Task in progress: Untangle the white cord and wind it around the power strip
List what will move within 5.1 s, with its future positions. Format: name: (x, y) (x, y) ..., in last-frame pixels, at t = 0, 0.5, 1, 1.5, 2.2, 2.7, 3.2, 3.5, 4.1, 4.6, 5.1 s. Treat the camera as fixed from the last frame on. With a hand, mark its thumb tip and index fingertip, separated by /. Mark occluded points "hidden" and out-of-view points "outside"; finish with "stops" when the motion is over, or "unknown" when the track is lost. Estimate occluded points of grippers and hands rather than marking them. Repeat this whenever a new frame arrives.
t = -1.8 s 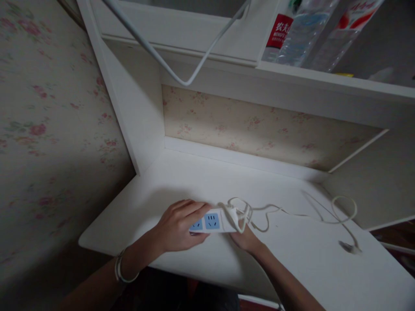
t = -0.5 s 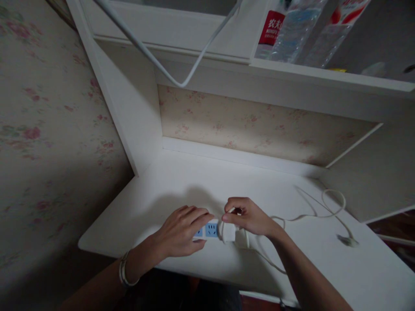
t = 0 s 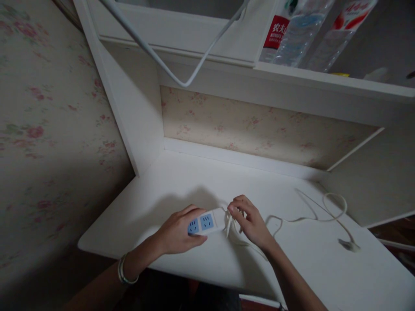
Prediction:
white power strip with blue sockets: (204, 223) (191, 205) (194, 215) (198, 203) (206, 208) (209, 226) (213, 218) (209, 204) (214, 211) (223, 232) (225, 238)
white power cord with plug: (271, 223) (261, 210) (251, 207) (252, 200) (249, 203) (255, 202) (254, 209) (258, 216) (273, 219) (276, 219) (271, 219)
left hand: (203, 237)/(209, 216) (192, 215)/(194, 201) (193, 230)/(198, 212) (198, 219)/(202, 198) (204, 216)/(212, 198) (219, 241)/(214, 217) (227, 240)/(218, 204) (219, 217)/(214, 191) (219, 217)/(222, 202) (222, 230)/(224, 225) (222, 245)/(229, 228)
right hand: (231, 208)/(227, 213) (235, 223)/(238, 227) (247, 195)/(237, 189) (219, 195)/(215, 190) (212, 226)/(213, 224) (216, 230)/(224, 220) (216, 211)/(212, 217) (219, 228)/(220, 231) (225, 233)/(226, 228) (229, 245)/(231, 224) (229, 192)/(230, 207)

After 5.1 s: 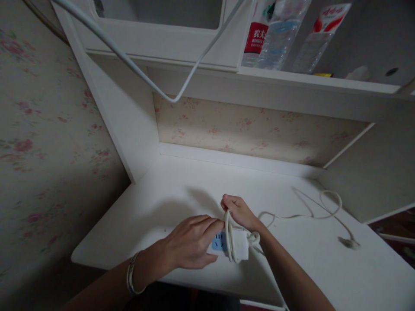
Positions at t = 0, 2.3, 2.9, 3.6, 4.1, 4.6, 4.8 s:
white power strip with blue sockets: (219, 243) (214, 215) (209, 205) (226, 260) (229, 252) (218, 218) (210, 203)
white power cord with plug: (265, 221) (268, 228) (292, 233) (261, 235) (278, 230) (276, 232) (276, 233)
left hand: (216, 251)/(222, 232) (214, 227)/(214, 205) (206, 214)/(210, 196) (228, 278)/(225, 244) (233, 282)/(230, 240) (225, 240)/(222, 212) (216, 217)/(212, 200)
right hand: (222, 196)/(225, 211) (218, 225)/(218, 222) (225, 234)/(230, 238) (235, 247)/(233, 227) (235, 232)/(232, 222) unknown

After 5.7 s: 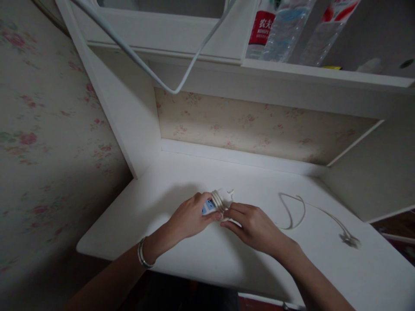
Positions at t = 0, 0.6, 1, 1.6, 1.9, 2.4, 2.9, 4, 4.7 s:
white power strip with blue sockets: (212, 204) (220, 235) (225, 246) (219, 208) (205, 190) (209, 201) (216, 229) (221, 204) (211, 198)
white power cord with plug: (289, 220) (285, 209) (281, 212) (274, 222) (272, 226) (268, 210) (254, 199) (230, 204) (219, 198)
left hand: (217, 214)/(212, 202) (224, 259)/(219, 228) (226, 277)/(222, 235) (221, 227)/(212, 199) (204, 200)/(199, 186) (201, 210)/(205, 199) (207, 234)/(214, 223) (217, 218)/(215, 196) (204, 207)/(205, 197)
right hand: (225, 225)/(223, 221) (230, 245)/(226, 236) (231, 244)/(227, 229) unknown

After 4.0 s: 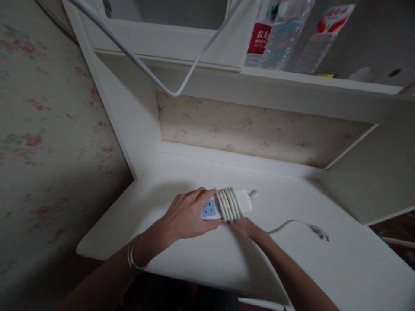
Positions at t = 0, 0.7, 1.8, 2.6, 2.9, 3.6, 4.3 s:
white power strip with blue sockets: (222, 205) (212, 200) (226, 209) (214, 203) (222, 229) (228, 206) (221, 208)
white power cord with plug: (230, 206) (219, 199) (232, 209) (220, 203) (229, 227) (231, 206) (226, 209)
left hand: (217, 219)/(216, 197) (204, 208)/(205, 199) (216, 220)/(218, 202) (204, 210)/(208, 203) (209, 233)/(215, 223) (216, 217)/(216, 201) (209, 215)/(215, 207)
right hand: (222, 215)/(221, 218) (233, 225)/(241, 225) (228, 211)/(227, 217) (234, 219)/(242, 220) (233, 212)/(242, 204) (227, 220)/(224, 221) (235, 220)/(241, 220)

